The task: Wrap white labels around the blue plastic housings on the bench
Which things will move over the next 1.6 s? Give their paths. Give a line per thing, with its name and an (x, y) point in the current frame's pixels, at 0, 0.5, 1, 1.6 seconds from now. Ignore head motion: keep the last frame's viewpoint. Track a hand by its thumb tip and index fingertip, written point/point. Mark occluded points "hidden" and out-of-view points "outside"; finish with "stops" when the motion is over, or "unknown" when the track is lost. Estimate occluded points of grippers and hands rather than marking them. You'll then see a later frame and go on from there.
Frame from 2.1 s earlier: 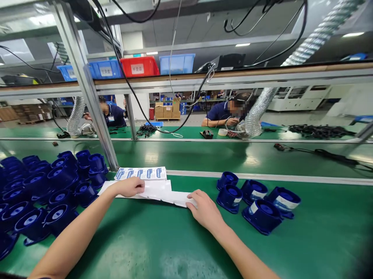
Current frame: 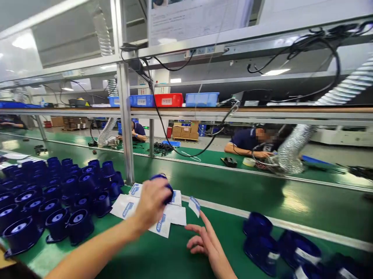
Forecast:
blue plastic housing: (163, 188) (190, 253) (187, 254) (182, 242)
white and blue label: (194, 206) (204, 211) (200, 207) (192, 214)
left hand: (159, 204)/(164, 196) outside/(183, 224) outside/(185, 234) (186, 253)/(183, 223)
right hand: (203, 225)/(199, 211) (212, 230)/(205, 216) (201, 243)/(206, 216) (183, 278)/(196, 220)

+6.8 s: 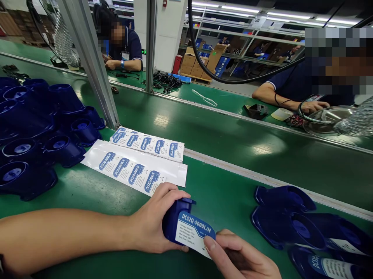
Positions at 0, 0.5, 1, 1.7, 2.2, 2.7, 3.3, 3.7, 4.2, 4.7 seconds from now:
blue plastic housing: (177, 220) (176, 220) (177, 221) (180, 233) (184, 245) (195, 204) (186, 215) (183, 220) (184, 222) (179, 230)
white and blue label: hidden hidden (192, 231) (194, 247) (197, 261) (211, 201) (194, 219) (190, 226) (191, 224) (185, 234)
left hand: (188, 257)/(191, 198) (190, 257)/(192, 198) (189, 258)/(192, 199) (179, 247)/(201, 223) (187, 264)/(207, 233) (191, 256)/(185, 190) (185, 231)/(183, 194) (188, 234)/(182, 206) (180, 235)/(186, 207) (184, 224)/(180, 223)

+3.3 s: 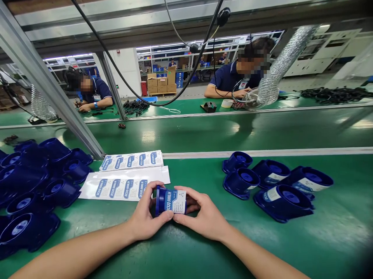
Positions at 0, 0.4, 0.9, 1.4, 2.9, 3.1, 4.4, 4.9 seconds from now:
blue plastic housing: (170, 201) (168, 206) (171, 208) (166, 213) (170, 218) (170, 219) (169, 222) (172, 223)
white and blue label: (176, 201) (174, 208) (177, 207) (171, 214) (176, 219) (175, 219) (176, 226) (175, 227)
left hand: (171, 212)/(164, 187) (172, 213)/(164, 195) (171, 219)/(169, 196) (168, 206)/(166, 208) (178, 226)/(167, 215) (178, 223)/(167, 215) (172, 210)/(172, 197) (166, 226)/(173, 201)
right hand: (174, 218)/(171, 189) (172, 222)/(170, 191) (177, 221)/(174, 195) (171, 225)/(170, 205) (174, 239)/(167, 204) (174, 238)/(167, 205) (172, 214)/(171, 215) (164, 230)/(172, 219)

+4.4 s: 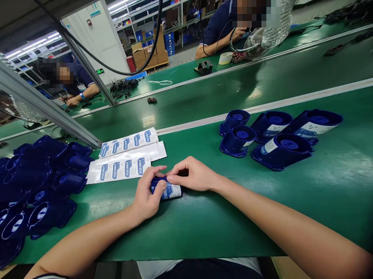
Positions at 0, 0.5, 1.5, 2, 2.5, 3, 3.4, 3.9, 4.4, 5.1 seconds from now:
blue plastic housing: (165, 188) (166, 189) (167, 190) (169, 193) (170, 195) (165, 174) stops
white and blue label: (171, 191) (170, 192) (171, 193) (172, 200) (174, 198) (168, 178) (160, 176) stops
left hand: (165, 178)/(166, 167) (159, 192)/(166, 170) (159, 197)/(164, 171) (163, 191)/(166, 170) (162, 192)/(166, 172) (142, 172)/(144, 154) (146, 166)/(152, 154) (157, 170)/(151, 154) (162, 183)/(146, 153) (162, 174)/(149, 149)
right hand: (166, 181)/(167, 183) (159, 195)/(168, 186) (157, 202)/(156, 187) (163, 186)/(164, 195) (178, 188)/(177, 179) (174, 173)/(161, 156) (164, 181)/(162, 153) (164, 179)/(164, 151) (168, 176)/(164, 149) (168, 178)/(166, 149)

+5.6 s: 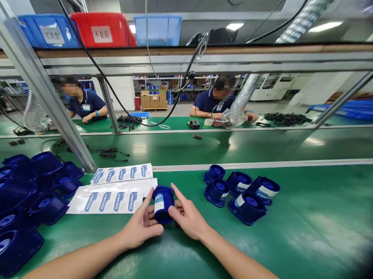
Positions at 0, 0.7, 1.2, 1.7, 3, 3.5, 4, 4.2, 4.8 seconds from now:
blue plastic housing: (163, 205) (180, 195) (203, 182) stops
white and blue label: (159, 203) (182, 198) (200, 182) stops
blue plastic housing: hidden hidden hidden hidden (35, 192) (83, 169) (172, 213) (168, 224) (165, 226)
white and blue label: (135, 201) (135, 201) (135, 201) (135, 201) hidden (168, 180) (170, 186) (166, 188) (167, 185)
left hand: (164, 228)/(154, 188) (169, 244)/(172, 210) (170, 249)/(171, 241) (126, 228)/(132, 226) (48, 178)/(41, 172) (76, 170)/(89, 152) (163, 248)/(175, 236) (170, 253)/(155, 197) (168, 255)/(159, 205)
right hand: (166, 206)/(172, 183) (182, 203)/(179, 185) (193, 183)/(195, 171) (144, 196)/(139, 192) unknown

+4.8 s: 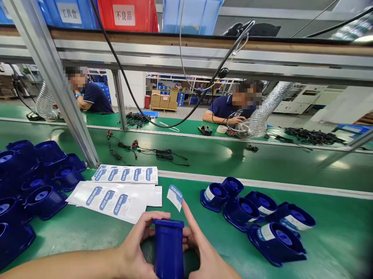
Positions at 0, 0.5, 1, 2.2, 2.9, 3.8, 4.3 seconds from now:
blue plastic housing: (169, 249) (170, 248) (167, 235) (165, 227) (162, 238) (157, 222) (159, 224)
white and blue label: (175, 197) (187, 190) (192, 192) (197, 193) (177, 195) (179, 232) (177, 233)
left hand: outside/(164, 220) (169, 278)/(166, 220) (168, 262)/(162, 212) (167, 251)/(162, 206) (169, 271)/(161, 214) (165, 237)/(159, 203) (170, 246)/(162, 206)
right hand: outside/(183, 201) (185, 232)/(194, 194) (171, 273)/(203, 201) (200, 218)/(205, 198) (161, 262)/(183, 200) (185, 227)/(189, 235) (184, 229)/(190, 245)

